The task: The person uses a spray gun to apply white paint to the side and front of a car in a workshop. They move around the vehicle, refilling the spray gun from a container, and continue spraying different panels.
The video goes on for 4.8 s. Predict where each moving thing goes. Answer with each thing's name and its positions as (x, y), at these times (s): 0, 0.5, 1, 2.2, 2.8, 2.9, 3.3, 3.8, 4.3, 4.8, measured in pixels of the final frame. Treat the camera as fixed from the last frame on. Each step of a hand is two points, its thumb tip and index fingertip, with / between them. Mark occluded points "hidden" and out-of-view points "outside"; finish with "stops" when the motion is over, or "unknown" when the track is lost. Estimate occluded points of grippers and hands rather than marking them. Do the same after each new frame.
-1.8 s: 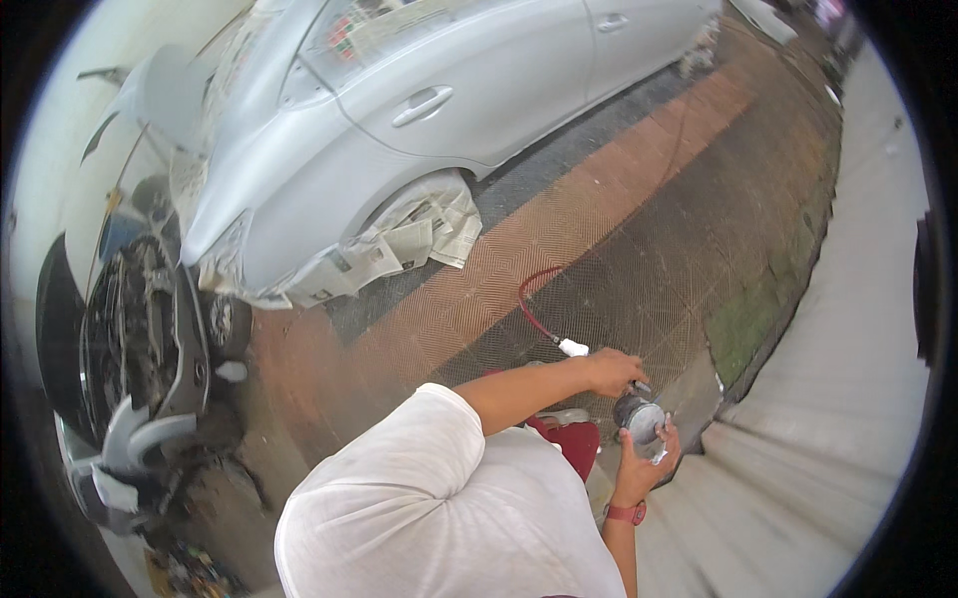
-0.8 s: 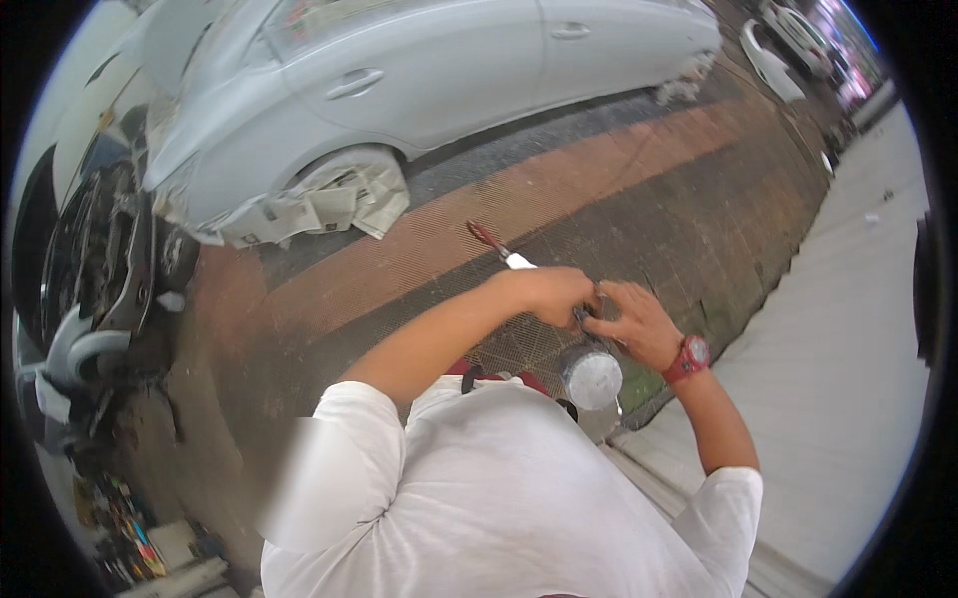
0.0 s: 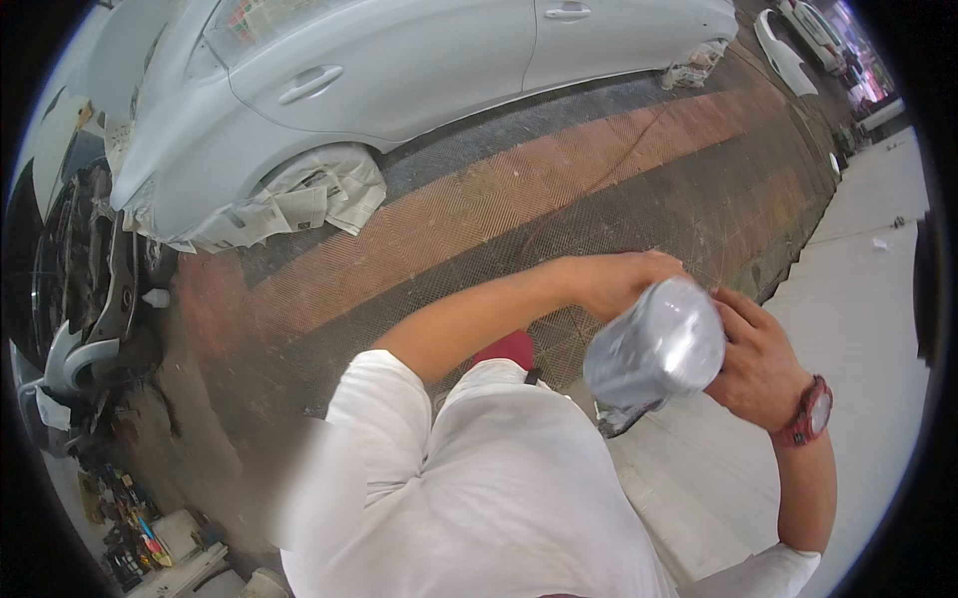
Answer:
metal spray gun with paint cup: (659, 341) (723, 157) (749, 160) (752, 112) (760, 91) (758, 76) (720, 44) (765, 59) (804, 78) (811, 83)
red air hose: (636, 142) (611, 237) (718, 256) (738, 182) (747, 190) (742, 177) (731, 162) (760, 151) (750, 171) (763, 161)
left hand: (657, 340)/(687, 311) (711, 231)/(713, 230) (734, 212)/(733, 222) (727, 150)/(728, 154) (734, 137)/(737, 140) (732, 126)/(735, 127) (709, 105)/(709, 100) (748, 106)/(750, 114) (718, 207)/(701, 206) (731, 192)/(722, 193)
right hand: (699, 372)/(688, 361) (726, 162)/(732, 147) (741, 158)/(730, 159) (749, 107)/(736, 109) (771, 91)/(743, 88) (768, 78)/(741, 73) (735, 45)/(709, 52) (776, 67)/(762, 78) (806, 77)/(795, 85) (810, 82)/(799, 87)

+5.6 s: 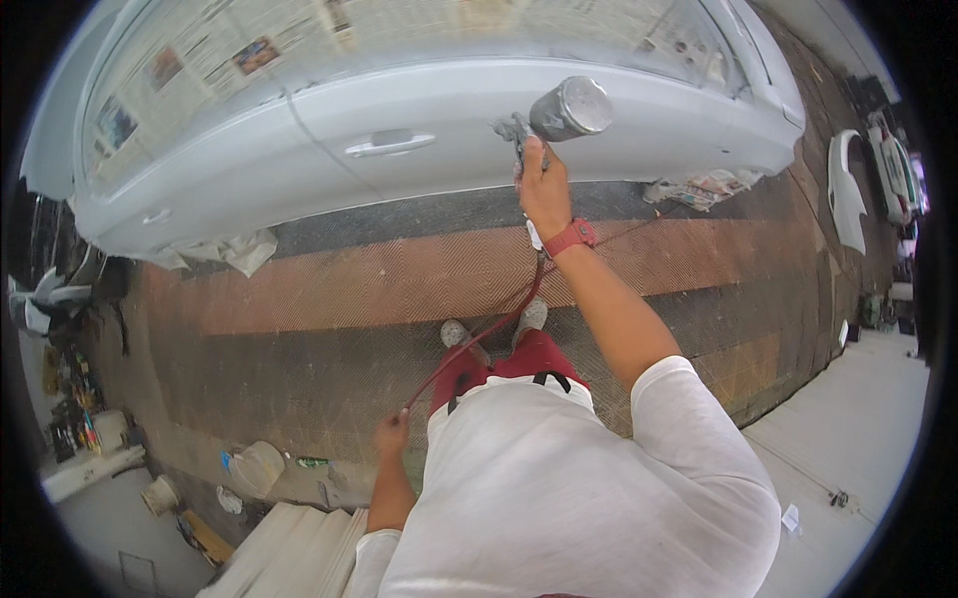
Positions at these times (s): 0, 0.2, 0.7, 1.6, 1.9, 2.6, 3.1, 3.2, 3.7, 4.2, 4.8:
metal spray gun with paint cup: (542, 124) (457, 115) (454, 126) (757, 179) (739, 180) (459, 128) (428, 143) (479, 146) (659, 173) (738, 179) (673, 183)
red air hose: (491, 327) (464, 325) (475, 328) (631, 291) (605, 294) (464, 292) (445, 297) (474, 295) (531, 301) (617, 315) (551, 320)
left hand: (406, 412)/(398, 417) (395, 417)/(390, 424) (399, 421)/(395, 426) (529, 350)/(516, 334) (513, 353)/(491, 343) (453, 221)/(462, 211) (432, 235)/(439, 230) (467, 235)/(474, 230) (591, 291)/(578, 305) (495, 364)/(479, 359) (458, 391)/(448, 395)
right hand: (531, 139)/(519, 145) (442, 136)/(442, 133) (444, 145)/(446, 150) (758, 180)/(737, 186) (738, 178)/(717, 184) (445, 147)/(440, 153) (413, 163)/(414, 163) (461, 163)/(456, 168) (654, 180)/(633, 194) (735, 180)/(718, 192) (663, 188)/(653, 196)

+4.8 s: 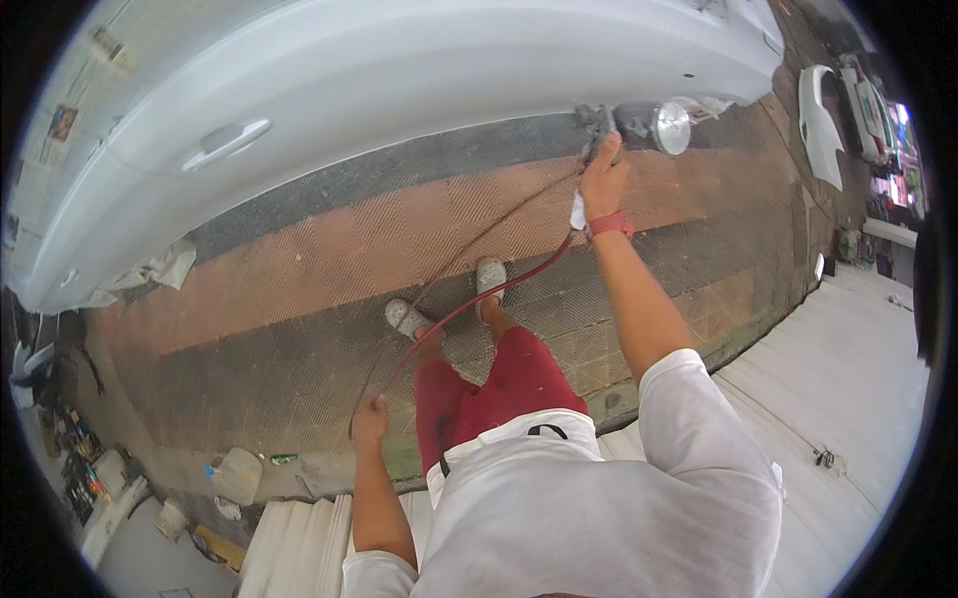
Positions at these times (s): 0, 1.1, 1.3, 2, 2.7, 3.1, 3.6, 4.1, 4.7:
metal spray gun with paint cup: (623, 126) (351, 167) (500, 145) (690, 138) (507, 160) (312, 203) (318, 187) (587, 149) (673, 148)
red air hose: (479, 298) (384, 342) (433, 313) (539, 268) (434, 307) (367, 341) (383, 337) (481, 288) (525, 258)
left hand: (381, 397)/(373, 401) (368, 441)/(368, 445) (386, 414)/(383, 415) (447, 363)/(437, 354) (392, 406)/(385, 400) (363, 435)/(361, 434) (370, 428)/(369, 426) (418, 387)/(408, 379) (450, 357)/(440, 344)
right hand: (607, 134)/(594, 142) (324, 203)/(330, 173) (473, 175)/(478, 168) (677, 141)/(664, 152) (472, 182)/(479, 175) (292, 235)/(300, 207) (300, 221)/(305, 198) (566, 171)/(565, 174) (660, 143)/(651, 149)

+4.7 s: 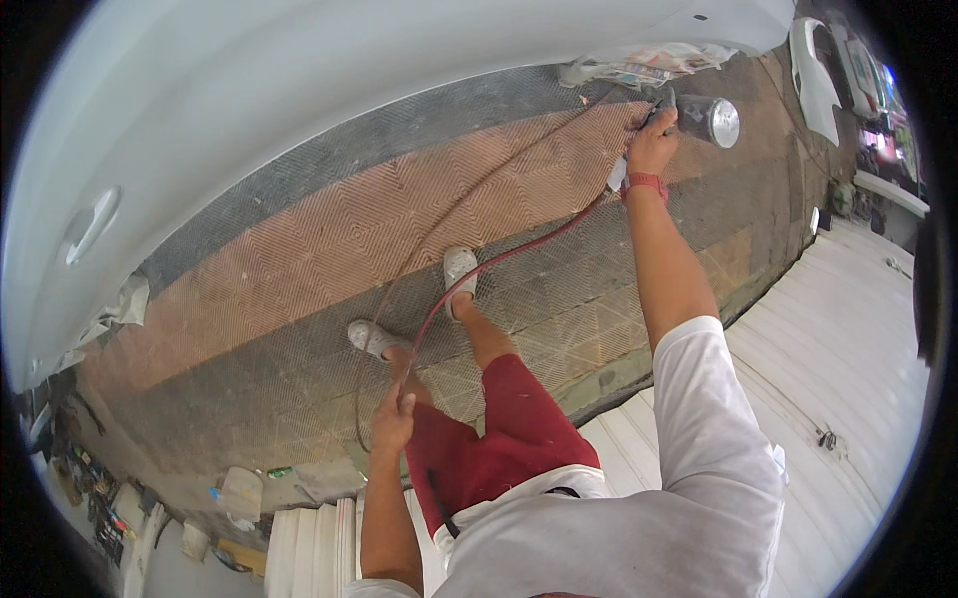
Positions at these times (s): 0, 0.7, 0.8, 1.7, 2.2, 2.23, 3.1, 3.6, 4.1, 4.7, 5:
metal spray gun with paint cup: (684, 114) (335, 211) (288, 237) (375, 184) (603, 123) (612, 120) (433, 162) (246, 240) (242, 217) (511, 131) (591, 109)
red air hose: (491, 262) (352, 345) (343, 359) (369, 343) (459, 288) (461, 285) (386, 323) (327, 365) (332, 362) (423, 289) (460, 272)
left hand: (411, 397)/(399, 378) (362, 449)/(350, 435) (356, 456)/(344, 442) (366, 447)/(354, 432) (411, 405)/(396, 388) (413, 402)/(398, 385) (384, 429)/(368, 413) (354, 456)/(338, 442) (355, 452)/(340, 437) (402, 418)/(377, 395) (434, 414)/(403, 391)
right hand: (668, 108)/(652, 113) (310, 253)/(320, 225) (269, 278)/(279, 251) (342, 225)/(360, 200) (579, 141)/(575, 147) (589, 138)/(584, 144) (397, 188)/(414, 186) (235, 270)/(236, 244) (230, 252)/(240, 226) (477, 150)/(493, 145) (566, 118)/(570, 123)

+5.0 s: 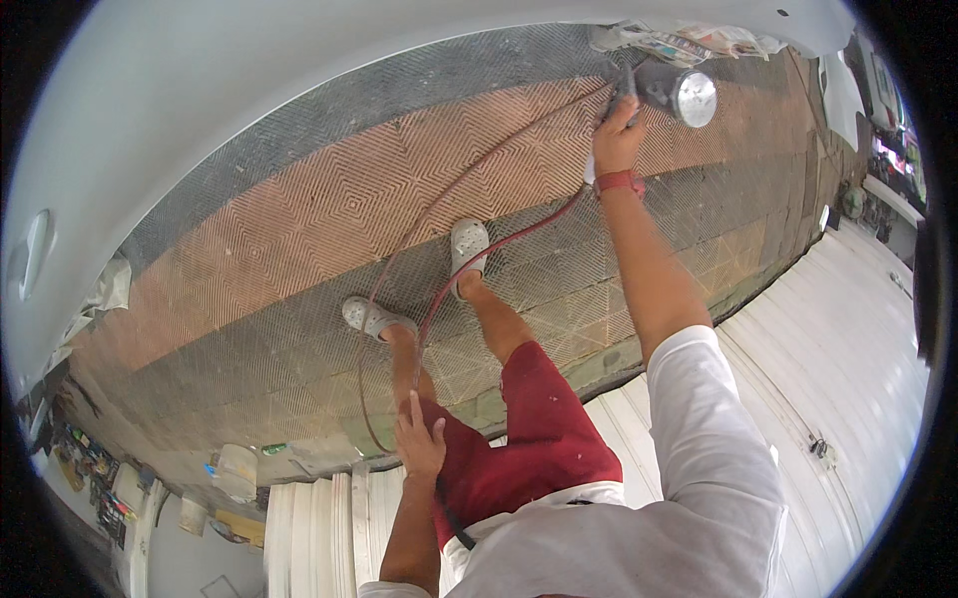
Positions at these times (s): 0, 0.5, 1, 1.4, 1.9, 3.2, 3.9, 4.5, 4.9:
metal spray gun with paint cup: (653, 87) (587, 81) (303, 182) (197, 223) (327, 142) (751, 116) (893, 143) hidden hidden
red air hose: (476, 257) (433, 272) (342, 323) (312, 348) (351, 320) (509, 287) (640, 264) (677, 167) (765, 164)
left hand: (443, 418)/(409, 393) (440, 421)/(398, 402) (413, 430)/(377, 411) (401, 434)/(365, 414) (409, 431)/(376, 407) (429, 425)/(419, 422) (557, 432)/(543, 428) (619, 324)/(602, 326) (665, 243)/(645, 243)
right hand: (624, 94)/(622, 97) (551, 91)/(550, 101) (280, 214)/(285, 181) (193, 261)/(193, 230) (300, 178)/(316, 149) (738, 126)/(708, 131) unknown

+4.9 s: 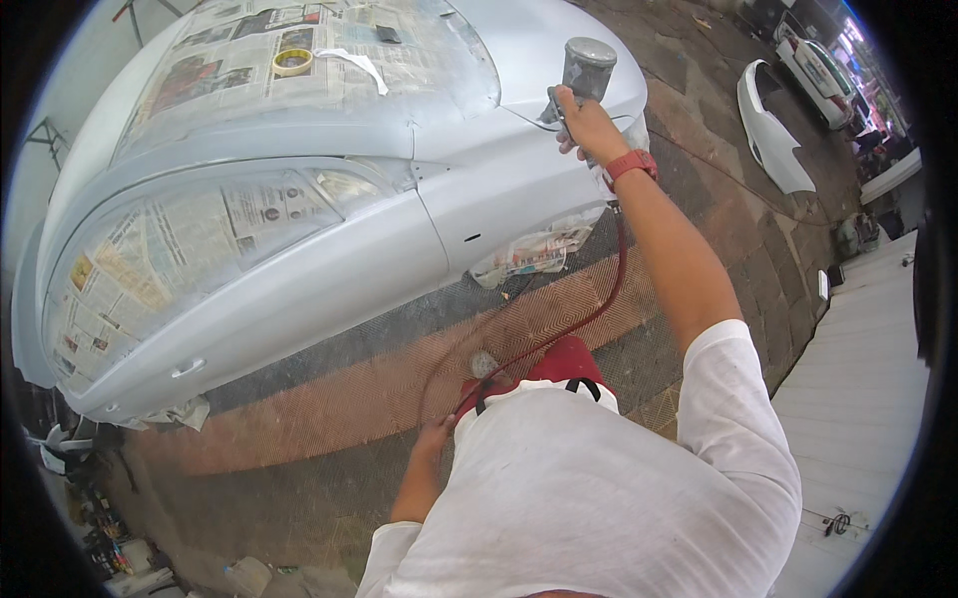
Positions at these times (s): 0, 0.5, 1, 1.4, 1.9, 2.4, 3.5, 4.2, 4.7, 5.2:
metal spray gun with paint cup: (575, 87) (444, 63) (525, 37) (632, 110) (689, 116) (628, 143) (673, 172) (640, 204) (523, 244) (639, 219)
red air hose: (564, 332) (553, 298) (583, 299) (613, 319) (623, 292) (574, 333) (599, 329) (575, 363) (510, 420) (564, 375)
left hand: (454, 415)/(456, 418) (446, 408)/(447, 412) (469, 403)/(471, 408) (487, 410)/(485, 416) (546, 401)/(536, 411) (528, 434)/(525, 443) (541, 421)/(535, 433) (551, 453)/(546, 464) (525, 496)/(527, 504) (541, 468)/(535, 475)
right hand: (555, 87)/(561, 126) (425, 52)/(438, 89) (502, 39)/(519, 69) (628, 107)/(624, 136) (682, 110)/(673, 135) (626, 153)/(615, 170) (667, 182)/(659, 201) (629, 220)/(621, 225) (521, 271)/(512, 257) (631, 231)/(624, 244)

